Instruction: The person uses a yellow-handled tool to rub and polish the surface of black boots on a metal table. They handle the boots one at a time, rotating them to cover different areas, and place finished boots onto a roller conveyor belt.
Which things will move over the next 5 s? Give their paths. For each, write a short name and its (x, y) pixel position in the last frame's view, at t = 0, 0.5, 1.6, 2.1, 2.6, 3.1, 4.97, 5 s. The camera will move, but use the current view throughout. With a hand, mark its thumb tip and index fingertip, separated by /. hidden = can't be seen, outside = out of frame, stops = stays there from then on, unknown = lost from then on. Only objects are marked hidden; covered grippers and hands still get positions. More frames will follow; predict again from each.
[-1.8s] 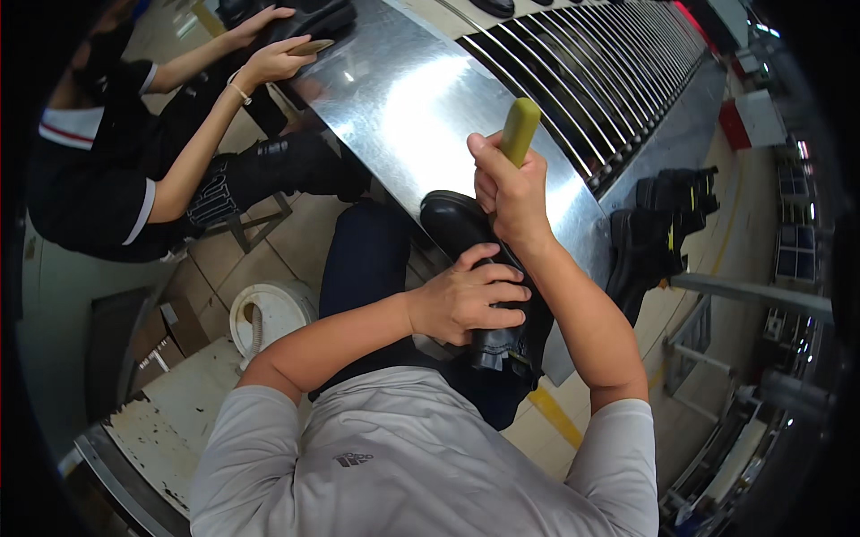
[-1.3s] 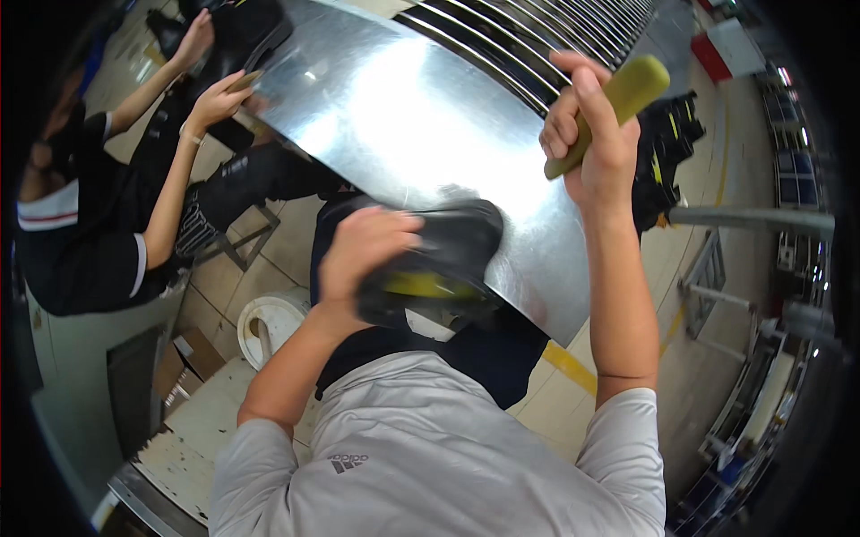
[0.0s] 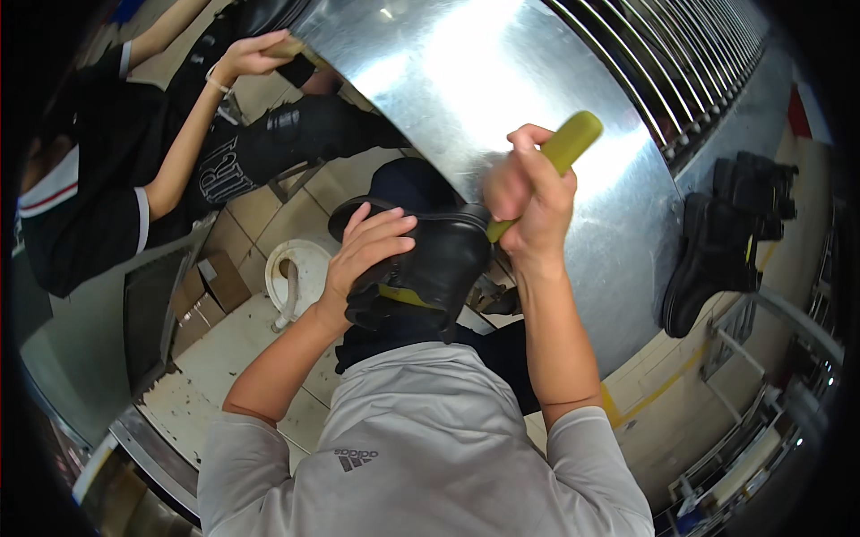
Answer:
yellow-green polishing stick: (544, 175) (418, 138) (595, 221) (604, 238) (606, 328) (615, 263) (707, 195) (710, 213)
black ankle boot: (417, 266) (414, 268) (418, 256) (452, 281) (490, 356) (537, 170) (486, 183) (492, 189)
left hand: (407, 278)/(410, 239) (413, 278)/(415, 239) (415, 280)/(431, 227) (425, 278)/(449, 256) (466, 335)/(508, 327) (582, 143)/(543, 80) (403, 169)/(370, 135) (403, 193)/(380, 143)
right hand: (519, 135)/(514, 136) (376, 162)/(384, 159) (614, 184)/(579, 198) (599, 209)/(574, 214) (598, 310)/(578, 275) (615, 238)/(610, 215) (701, 162)/(691, 154) (701, 180)/(690, 179)

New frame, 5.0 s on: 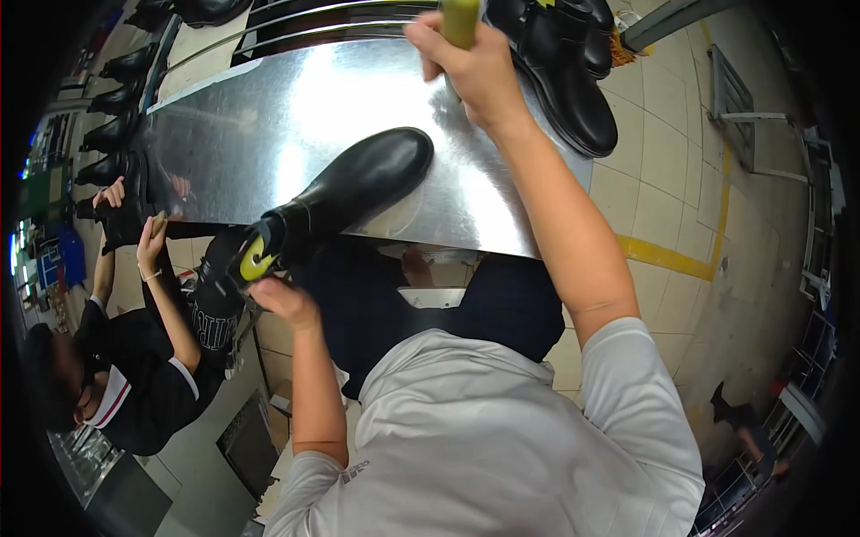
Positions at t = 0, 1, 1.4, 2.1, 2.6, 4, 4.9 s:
yellow-green polishing stick: (460, 27) (500, 100) (514, 146) (484, 177) (460, 247) (404, 140) (409, 164)
black ankle boot: (333, 204) (375, 247) (386, 255) (348, 269) (361, 292) (263, 517) hidden
left hand: (265, 268)/(245, 249) (391, 307)/(373, 285) (406, 320)/(387, 293) (355, 336)/(331, 299) (362, 357)/(323, 328) (275, 530)/(264, 525) outside
right hand: (400, 25)/(408, 33) (463, 82)/(467, 117) (496, 114)/(483, 146) (451, 151)/(429, 153) (402, 284)/(381, 226) (387, 158)/(387, 144) (409, 159)/(387, 145)

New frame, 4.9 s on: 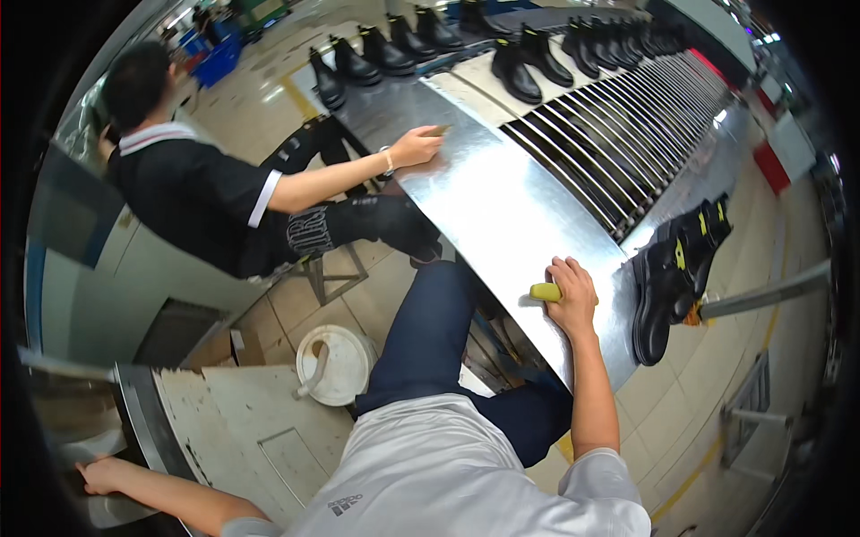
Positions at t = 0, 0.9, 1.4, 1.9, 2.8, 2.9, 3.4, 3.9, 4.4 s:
yellow-green polishing stick: (550, 291) (646, 284) (599, 302) (632, 275) (609, 274) (609, 278) (599, 333) (605, 349) (586, 332)
black ankle boot: (661, 293) (662, 293) (553, 275) (543, 271) (540, 255) (539, 255) (539, 261) (542, 271) (539, 263)
right hand: (550, 289)/(551, 272) (635, 283)/(657, 292) (590, 279)/(579, 268) (649, 254)/(634, 245) (606, 259)/(593, 263) (608, 265)/(594, 267) (597, 333)/(584, 332) (623, 330)/(621, 310) (599, 302)/(602, 296)

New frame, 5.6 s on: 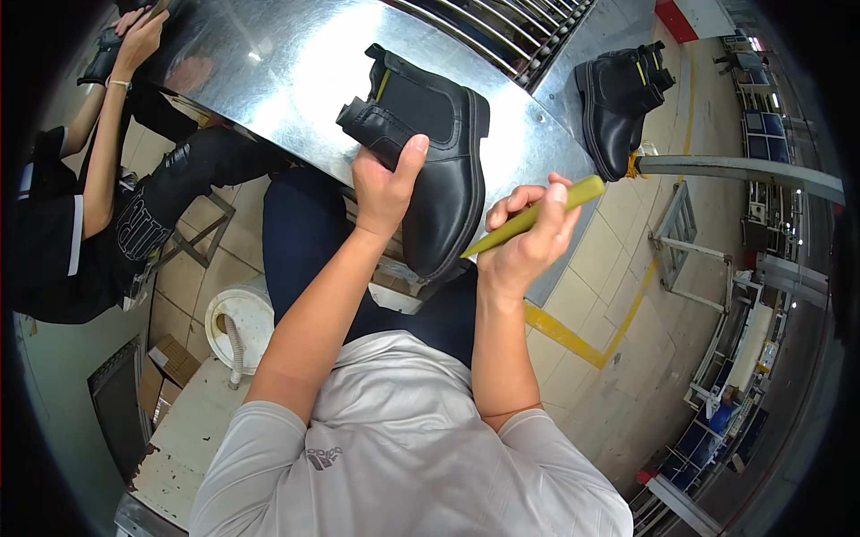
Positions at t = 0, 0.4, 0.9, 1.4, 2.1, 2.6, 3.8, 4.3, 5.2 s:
yellow-green polishing stick: (533, 216) (525, 208) (515, 78) (532, 59) (476, 182) (473, 188) (470, 169) (457, 146) (476, 165)
black ankle boot: (427, 158) (428, 155) (423, 154) (421, 151) (326, 241) (330, 253) (351, 258) (335, 242) (361, 263)
left hand: (423, 139)/(419, 139) (424, 146)/(419, 143) (422, 152)/(419, 145) (415, 132)/(408, 119) (319, 273)/(308, 214) (328, 277)/(307, 227) (341, 281)/(330, 245) (332, 268)/(323, 216) (350, 287)/(340, 251)
right hand: (562, 186)/(555, 178) (522, 174)/(542, 180) (509, 44)/(518, 55) (539, 25)/(527, 30) (476, 141)/(458, 162) (481, 148)/(462, 167) (485, 131)/(459, 155) (448, 113)/(432, 141) (489, 128)/(464, 151)

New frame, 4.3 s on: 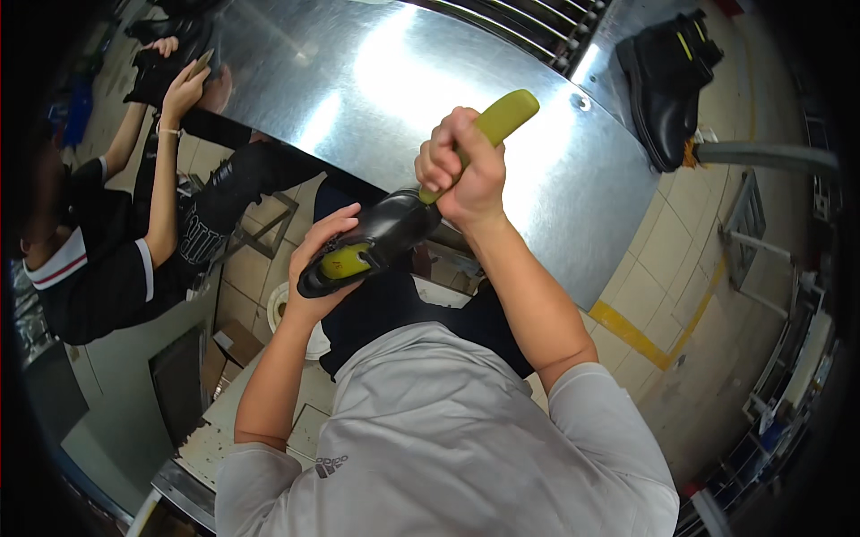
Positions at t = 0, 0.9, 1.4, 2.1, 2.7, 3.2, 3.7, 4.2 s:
yellow-green polishing stick: (478, 145) (504, 163) (456, 136) (574, 194) (552, 166) (523, 128) (451, 108) (450, 116)
black ankle boot: (370, 244) (393, 265) (367, 243) (465, 175) (455, 205) (439, 223) (426, 233) (426, 234)
left hand: (369, 268)/(355, 220) (384, 287)/(372, 254) (369, 266)/(354, 227) (432, 136)/(454, 120) (378, 188)/(439, 183) (391, 240)/(434, 229) (389, 253)/(434, 241) (389, 257)/(434, 245)
right hand: (464, 111)/(453, 142) (516, 121)/(490, 149) (428, 122)/(422, 138) (583, 158)/(572, 152) (543, 132)/(535, 137) (480, 121)/(486, 127) (406, 118)/(411, 118) (403, 126)/(410, 124)

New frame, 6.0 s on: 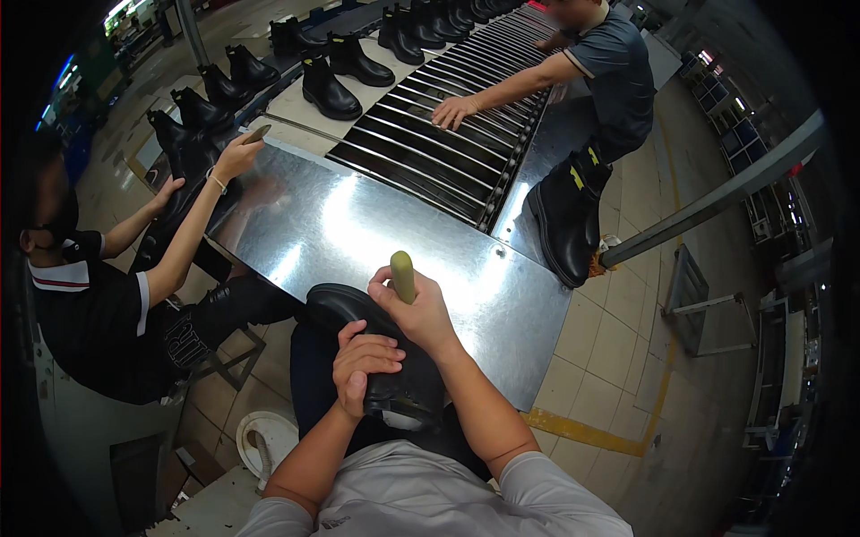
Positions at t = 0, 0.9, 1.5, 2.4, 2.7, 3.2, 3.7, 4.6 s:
yellow-green polishing stick: (404, 282) (439, 272) (493, 312) (331, 225) (312, 223) (480, 226) (453, 243) (471, 272)
black ankle boot: (387, 356) (390, 363) (399, 353) (373, 334) (374, 331) (403, 330) (406, 334) (410, 338)
left hand: (365, 374)/(397, 369) (362, 371)/(396, 366) (362, 368)/(396, 367) (394, 369)/(411, 362) (399, 363)/(413, 360) (420, 317)/(431, 331) (392, 305)/(410, 328) (398, 306)/(414, 327)
right hand: (374, 289)/(377, 287) (414, 275)/(409, 273) (478, 291)/(465, 296) (303, 224)/(314, 227) (286, 224)/(295, 226) (461, 200)/(459, 195) (445, 216)/(431, 233) (454, 254)/(439, 270)

